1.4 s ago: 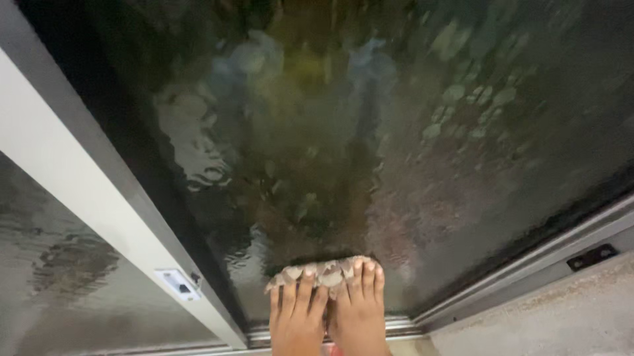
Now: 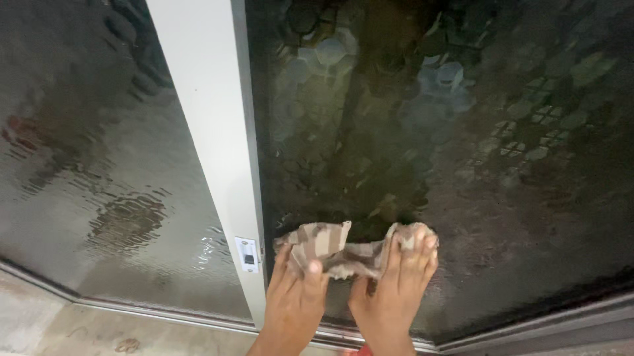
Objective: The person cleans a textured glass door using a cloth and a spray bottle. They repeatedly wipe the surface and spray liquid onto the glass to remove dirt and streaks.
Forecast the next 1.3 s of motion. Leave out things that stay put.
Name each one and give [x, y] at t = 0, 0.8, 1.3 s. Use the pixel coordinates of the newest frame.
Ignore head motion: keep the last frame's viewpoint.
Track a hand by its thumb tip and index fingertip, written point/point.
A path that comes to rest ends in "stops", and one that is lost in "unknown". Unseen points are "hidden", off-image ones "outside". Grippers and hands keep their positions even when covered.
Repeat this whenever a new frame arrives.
brown and beige checked cloth: [355, 253] [341, 255] [326, 275]
left hand: [322, 279]/[318, 260] [335, 254]/[331, 231] [326, 284]/[324, 263]
right hand: [361, 274]/[390, 244] [356, 269]/[375, 241] [335, 286]/[342, 256]

